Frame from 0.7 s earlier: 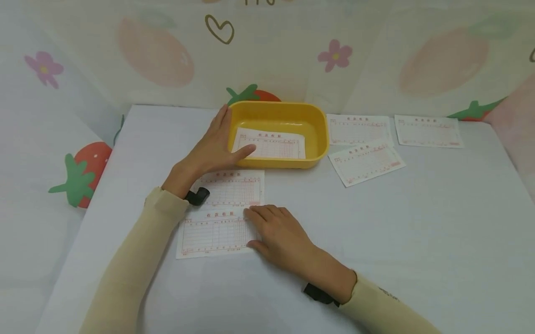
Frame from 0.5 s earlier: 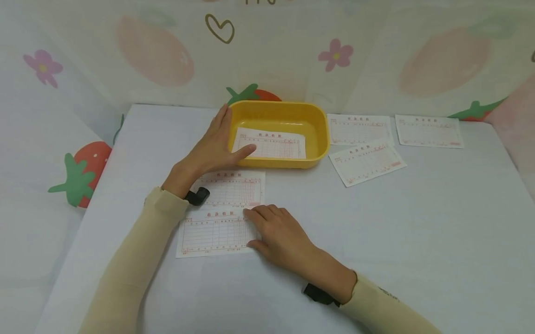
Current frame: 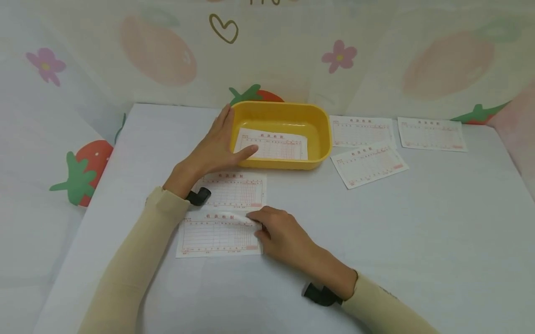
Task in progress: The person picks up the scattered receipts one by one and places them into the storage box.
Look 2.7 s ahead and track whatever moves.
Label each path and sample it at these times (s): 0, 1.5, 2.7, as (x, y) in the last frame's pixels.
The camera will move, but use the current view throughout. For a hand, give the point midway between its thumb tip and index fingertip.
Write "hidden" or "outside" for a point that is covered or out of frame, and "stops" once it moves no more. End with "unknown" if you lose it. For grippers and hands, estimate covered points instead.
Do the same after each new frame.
white receipt with red print: (220, 234) (239, 227) (278, 175)
right hand: (250, 221) (266, 210) (305, 170)

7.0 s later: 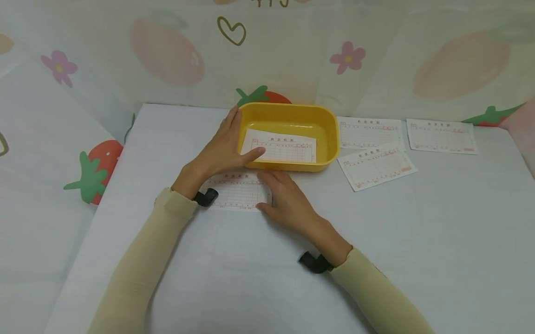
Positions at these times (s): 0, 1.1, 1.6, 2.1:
white receipt with red print: (236, 192) (244, 198) (259, 202) (281, 177)
right hand: (255, 189) (269, 198) (287, 199) (308, 170)

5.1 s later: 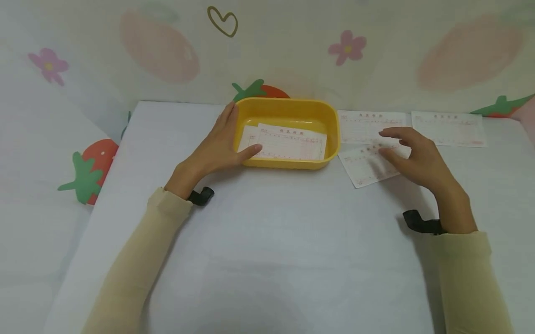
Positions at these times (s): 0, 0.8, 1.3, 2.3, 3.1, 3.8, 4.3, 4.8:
white receipt with red print: (370, 164) (374, 164) (374, 164) (375, 163) (377, 160) (386, 156) (388, 158) (405, 127)
right hand: (369, 145) (375, 155) (375, 156) (377, 152) (385, 150) (393, 147) (406, 151) (424, 132)

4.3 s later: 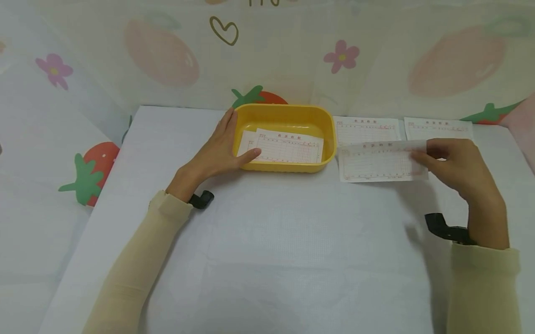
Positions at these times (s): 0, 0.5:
white receipt with red print: (383, 161) (398, 131)
right hand: (400, 154) (416, 136)

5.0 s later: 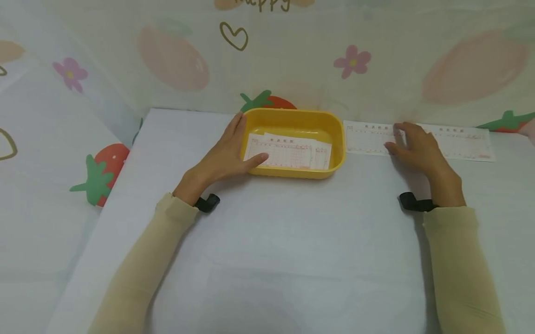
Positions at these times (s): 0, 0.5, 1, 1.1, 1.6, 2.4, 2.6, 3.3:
white receipt with red print: (376, 138) (377, 138) (378, 138) (380, 139) (384, 140) (394, 136) (399, 124) (353, 133)
right hand: (380, 137) (383, 136) (388, 137) (388, 136) (394, 137) (410, 136) (420, 130) (374, 131)

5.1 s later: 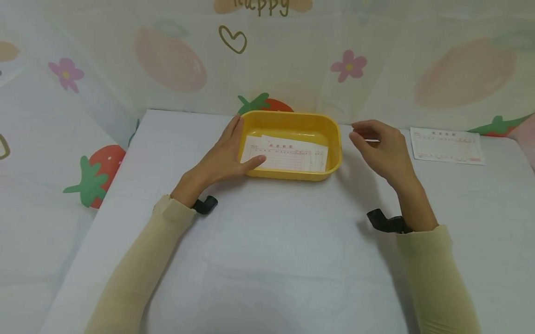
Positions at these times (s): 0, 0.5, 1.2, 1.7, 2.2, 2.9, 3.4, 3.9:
right hand: (342, 133) (376, 139) (413, 136) (434, 140) (445, 144) (445, 144) (444, 145) (440, 145)

